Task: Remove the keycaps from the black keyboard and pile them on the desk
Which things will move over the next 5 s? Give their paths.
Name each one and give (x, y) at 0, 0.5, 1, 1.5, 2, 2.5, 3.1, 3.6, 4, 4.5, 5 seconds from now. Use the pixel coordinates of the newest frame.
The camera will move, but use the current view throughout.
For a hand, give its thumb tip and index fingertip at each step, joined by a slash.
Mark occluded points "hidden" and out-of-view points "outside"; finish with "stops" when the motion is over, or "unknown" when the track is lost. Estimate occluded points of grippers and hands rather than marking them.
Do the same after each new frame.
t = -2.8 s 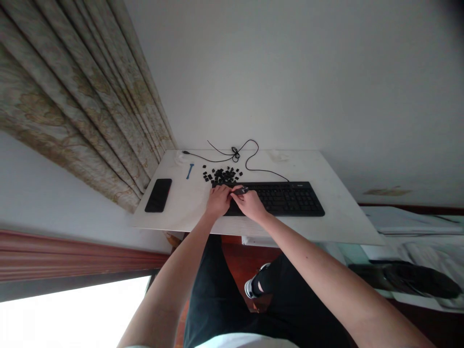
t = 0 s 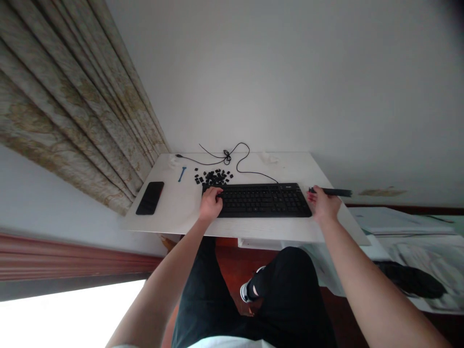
black keycap puller with brush: (330, 191) (243, 184) (234, 180) (228, 178) (229, 180) (234, 190) (293, 178) (325, 195) (326, 194) (326, 195) (271, 179)
small black keycap: hidden hidden hidden hidden hidden hidden hidden (215, 173) (222, 170) (230, 166) (230, 166)
left hand: (216, 200)/(223, 193) (211, 197)/(217, 188) (216, 200)/(222, 191) (222, 198)/(224, 193) (224, 198)/(226, 195) (224, 197)/(227, 196) (221, 195)/(225, 193) (215, 175)/(217, 174) (212, 171)/(213, 165) (220, 193)/(228, 188) (219, 196)/(227, 190)
right hand: (311, 185)/(312, 189) (232, 187)/(234, 192) (226, 186)/(228, 191) (223, 187)/(224, 190) (224, 189)/(223, 191) (225, 195)/(222, 195) (277, 178)/(278, 180) (310, 189)/(307, 194) (311, 189)/(309, 194) (310, 188)/(309, 194) (256, 182)/(257, 187)

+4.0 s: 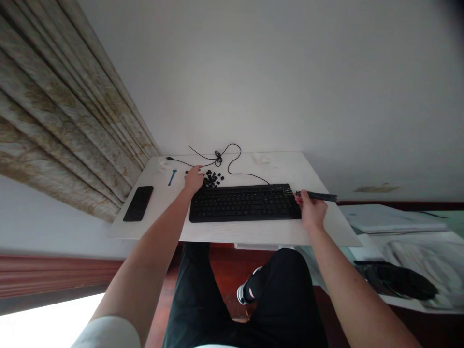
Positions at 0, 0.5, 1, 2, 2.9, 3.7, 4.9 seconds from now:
black keycap puller with brush: (316, 195) (316, 195) (259, 181) (220, 183) (223, 183) (230, 185) (229, 196)
small black keycap: (212, 173) (221, 168) stops
left hand: (202, 174)/(203, 168) (209, 197)/(217, 192) (208, 200)/(217, 193) (216, 202)/(218, 199) stops
right hand: (301, 190)/(300, 195) (300, 189)/(300, 195) (244, 185)/(246, 190) (216, 192)/(218, 193) (217, 193)/(218, 195) (221, 192)/(221, 197) (219, 201)/(219, 201)

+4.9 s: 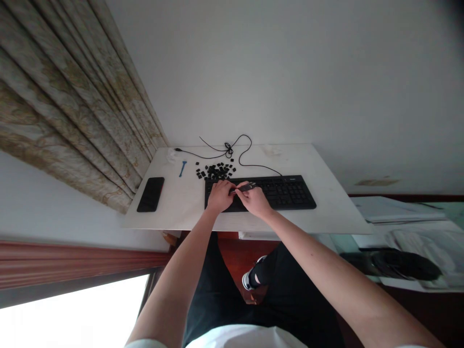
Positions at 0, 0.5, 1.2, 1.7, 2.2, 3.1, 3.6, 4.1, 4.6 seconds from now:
black keycap puller with brush: (246, 187) (277, 178) (333, 181) (333, 181) (303, 178) (249, 172) (246, 175) (249, 176) (252, 186)
left hand: (234, 192)/(236, 191) (230, 188)/(233, 185) (227, 176)/(229, 176) (225, 171)/(230, 169) (227, 190)/(237, 184) (228, 192)/(237, 185) (236, 193)/(239, 187) (243, 192)/(240, 190) (241, 191)/(240, 189)
right hand: (236, 191)/(235, 191) (264, 178)/(265, 179) (317, 179)/(313, 183) (317, 178)/(313, 183) unknown

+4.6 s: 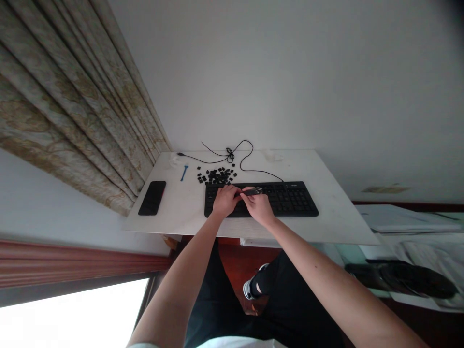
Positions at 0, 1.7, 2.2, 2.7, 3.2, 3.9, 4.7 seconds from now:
black keycap puller with brush: (252, 191) hidden (340, 189) (347, 189) (262, 179) (250, 179) (256, 196)
left hand: (241, 196)/(241, 194) (230, 174)/(229, 173) (231, 184)/(236, 181) (231, 193)/(239, 190) (233, 194)/(239, 191) (239, 198)/(243, 190) (243, 196)/(245, 195)

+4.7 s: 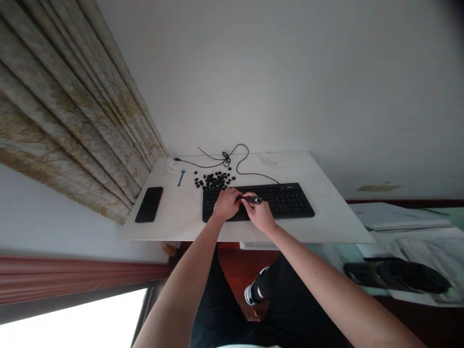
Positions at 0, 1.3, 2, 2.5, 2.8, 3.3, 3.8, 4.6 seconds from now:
black keycap puller with brush: (252, 199) (331, 189) (330, 189) (335, 188) (293, 179) (253, 178) (254, 181) (257, 193)
left hand: (240, 200)/(242, 199) (237, 193)/(240, 192) (238, 187)/(246, 185) (236, 198)/(245, 192) (236, 199)/(245, 191) (238, 200)/(245, 192) (246, 202)/(246, 198) (244, 200)/(247, 198)
right hand: (243, 201)/(241, 199) (315, 188)/(312, 193) (314, 187)/(312, 192) (318, 185)/(319, 189) (277, 182)/(279, 185) (245, 187)/(247, 191) (248, 189)/(249, 193) (247, 198)/(244, 198)

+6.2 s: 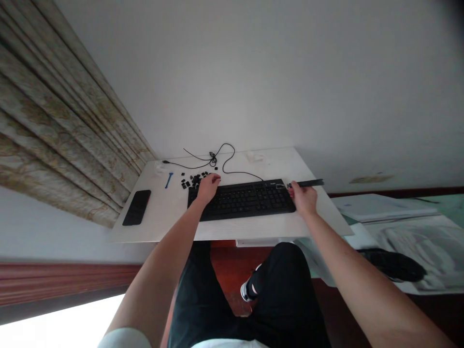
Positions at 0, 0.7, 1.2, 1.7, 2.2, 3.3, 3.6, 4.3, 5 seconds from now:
black keycap puller with brush: (304, 184) (306, 183) (308, 181) (243, 180) (238, 179) (241, 188) (243, 195) (310, 190) (309, 189)
left hand: (219, 180)/(221, 179) (223, 191)/(229, 188) (225, 196)/(231, 193) (225, 198)/(231, 192) (227, 198)/(231, 193) (234, 197)/(234, 196) (233, 198)/(234, 197) (225, 192)/(230, 190) (218, 179)/(222, 178)
right hand: (291, 182)/(290, 188) (292, 181)/(291, 187) (291, 179)/(292, 184) (233, 186)/(239, 192) (230, 187)/(235, 193) (232, 193)/(231, 194) (232, 198)/(230, 197) (293, 186)/(292, 192) (294, 186)/(291, 192)

